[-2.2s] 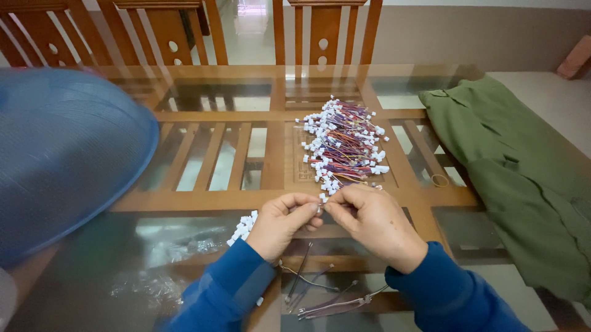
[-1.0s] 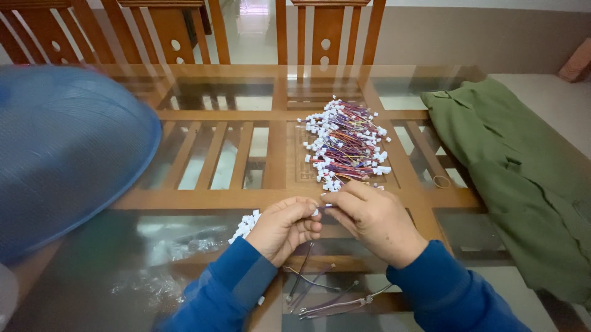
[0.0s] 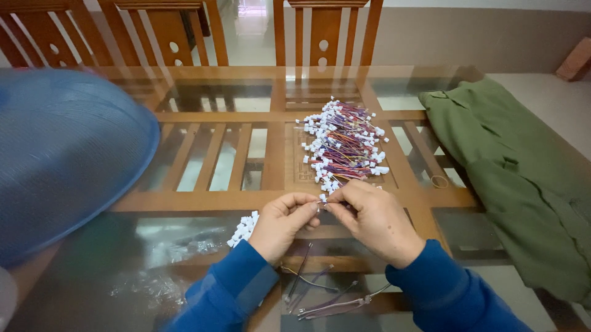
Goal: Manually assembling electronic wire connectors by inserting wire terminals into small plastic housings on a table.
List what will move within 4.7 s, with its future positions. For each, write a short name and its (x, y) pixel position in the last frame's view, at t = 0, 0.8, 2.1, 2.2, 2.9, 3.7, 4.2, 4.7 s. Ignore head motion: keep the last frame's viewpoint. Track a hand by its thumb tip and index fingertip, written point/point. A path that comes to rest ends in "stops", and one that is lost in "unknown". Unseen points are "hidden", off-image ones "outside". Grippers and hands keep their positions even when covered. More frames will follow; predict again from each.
purple wire pair: (327, 203) (327, 201) (328, 204) (328, 204) (331, 203) (354, 205) hidden hidden
small white connector housing: (319, 208) (319, 207) (316, 204) (317, 204) (319, 207) (345, 214) hidden hidden
dark wire pair: (299, 273) (299, 273) (299, 273) (299, 273) (299, 273) (299, 273) (299, 273) (308, 255)
left hand: (315, 204)/(318, 200) (317, 205)/(319, 200) (311, 205)/(316, 196) (312, 205)/(317, 197) (315, 206)/(320, 197) (317, 236)/(306, 233) (304, 244)/(298, 248) (298, 254)/(292, 253)
right hand: (333, 204)/(330, 206) (333, 202)/(330, 200) (336, 203)/(337, 211) (336, 201)/(338, 210) (334, 204)/(338, 210) (347, 194)/(348, 195) (339, 202)/(336, 197) (332, 211)/(330, 212)

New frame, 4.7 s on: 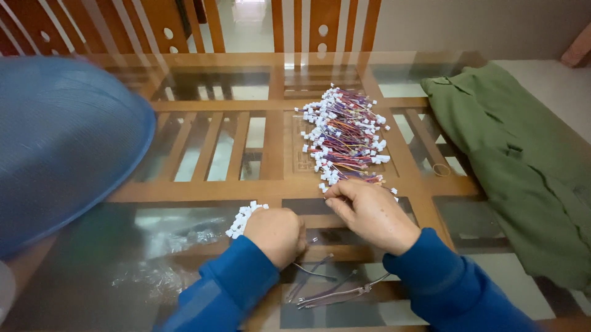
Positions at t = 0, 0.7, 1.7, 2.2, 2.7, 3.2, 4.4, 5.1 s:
dark wire pair: (307, 245) (306, 245) (333, 232) (332, 211) (325, 213) (329, 210) (311, 202) (317, 209)
small white connector housing: hidden hidden hidden (286, 229) (307, 206) (313, 207) (300, 201) (306, 209)
left hand: (298, 244)/(291, 243) (297, 239)/(292, 238) (307, 198)/(307, 197) (289, 235)/(287, 228) (307, 212)/(310, 194) (313, 212)/(315, 193) (294, 202)/(303, 193) (303, 207)/(312, 198)
right hand: (331, 201)/(330, 201) (329, 210)/(324, 211) (340, 196)/(331, 209) (333, 210)/(330, 211) (332, 211)/(329, 213) (337, 208)/(337, 211) (321, 203)/(323, 205) (320, 207)/(327, 214)

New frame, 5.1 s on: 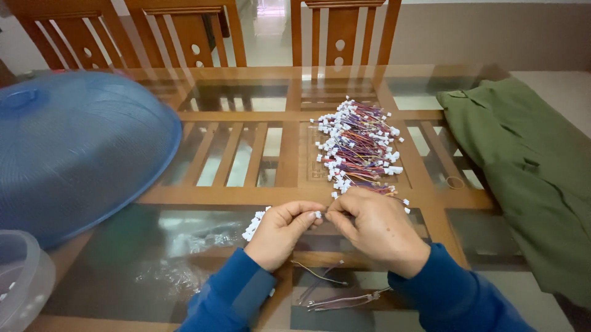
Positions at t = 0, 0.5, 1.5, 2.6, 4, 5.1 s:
yellow and black wire pair: (319, 276) (319, 276) (315, 223) (314, 215) (322, 210) (324, 210)
left hand: (315, 213)/(324, 205) (316, 211)/(318, 191) (309, 222)/(302, 227) (306, 215)/(306, 195) (307, 207)/(311, 201) (310, 213)/(313, 203)
right hand: (331, 214)/(338, 220) (331, 208)/(331, 211) (323, 222)/(323, 228) (321, 215)/(319, 221) (330, 210)/(327, 213) (334, 209)/(332, 213)

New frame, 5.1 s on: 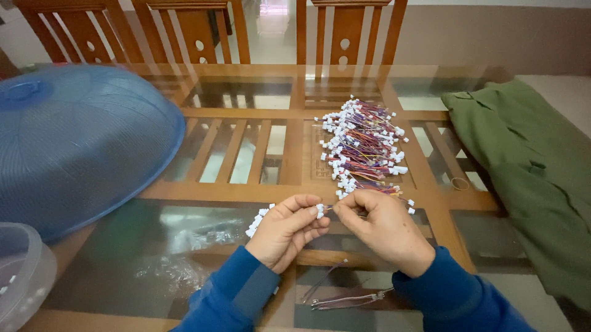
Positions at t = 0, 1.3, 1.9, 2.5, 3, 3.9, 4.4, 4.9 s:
yellow and black wire pair: (331, 208) (369, 187) hidden hidden hidden hidden hidden hidden
purple wire pair: (322, 279) (322, 279) (318, 281) (328, 214) stops
small white connector housing: (319, 215) (315, 209) (309, 200) (313, 205) (315, 208) stops
left hand: (316, 211)/(319, 202) (310, 206)/(314, 199) (305, 202)/(310, 193) (309, 205)/(314, 197) (311, 210)/(318, 201) stops
right hand: (341, 208)/(338, 212) (363, 191)/(359, 184) (322, 284)/(329, 277) (340, 214)/(337, 214) (342, 211)/(342, 215) stops

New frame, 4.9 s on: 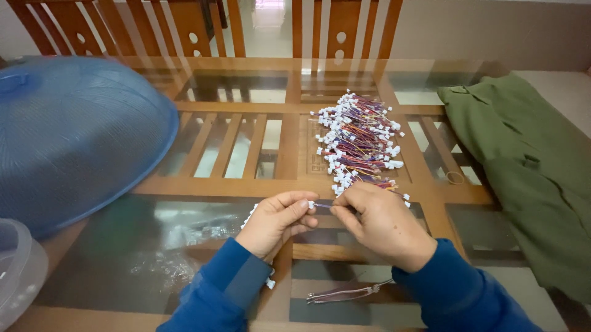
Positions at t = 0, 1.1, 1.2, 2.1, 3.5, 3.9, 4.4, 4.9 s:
purple wire pair: (325, 206) (325, 206) (325, 206) (325, 201) (328, 205) (362, 197) hidden hidden
small white connector housing: (311, 205) hidden hidden (312, 201) (317, 206) (356, 206) stops
purple wire pair: (339, 290) (339, 290) (339, 290) (339, 290) (339, 290) (339, 290) (335, 290) (325, 264)
small white connector housing: hidden hidden hidden hidden hidden hidden (291, 216) (304, 207)
red and white wire pair: (341, 293) (341, 293) (341, 293) (341, 293) (341, 293) (341, 293) (336, 294) (329, 266)
pink and white wire pair: (344, 299) (344, 299) (344, 299) (344, 299) (344, 299) (344, 299) (339, 299) (326, 281)
left hand: (306, 202)/(315, 196) (316, 205)/(321, 203) (316, 206)/(321, 204) (310, 200)/(313, 192) (314, 205)/(319, 194) (288, 198)/(294, 185) (293, 219)/(289, 212) (306, 211)/(306, 204)
right hand: (337, 209)/(340, 214) (337, 209)/(337, 211) (335, 208)/(334, 211) (338, 200)/(337, 205) (334, 206)/(334, 212) (353, 189)/(349, 185) (333, 302)/(332, 288) (327, 267)/(335, 264)

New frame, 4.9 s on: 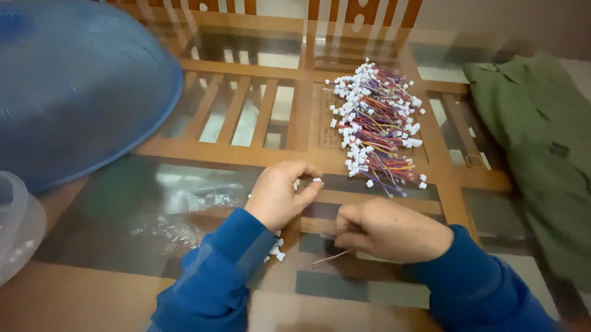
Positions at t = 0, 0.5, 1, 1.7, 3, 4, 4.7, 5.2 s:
purple wire pair: (338, 240) (341, 188) (343, 180) (345, 178) (346, 177) (353, 169) hidden hidden
small white connector housing: (317, 180) (324, 178) (327, 178) (327, 179) (330, 175) (338, 169) hidden hidden
red and white wire pair: (340, 242) (349, 192) (347, 219) (347, 219) (347, 219) (347, 219) (342, 220) (340, 218)
pink and white wire pair: (336, 256) (346, 250) stops
small white connector housing: hidden hidden hidden hidden hidden hidden (296, 184) (306, 173)
left hand: (319, 185)/(319, 177) (326, 182)/(330, 169) (325, 180)/(333, 168) (328, 180)/(331, 170) (327, 180)/(329, 168) (329, 183)/(327, 156) (301, 188)/(294, 183) (308, 179)/(305, 173)
right hand: (338, 243)/(346, 241) (353, 192)/(350, 190) (358, 181)/(354, 184) (358, 181)/(355, 186) (358, 180)/(355, 185) (357, 171)/(353, 172) (332, 228)/(345, 219) (331, 222)/(345, 220)

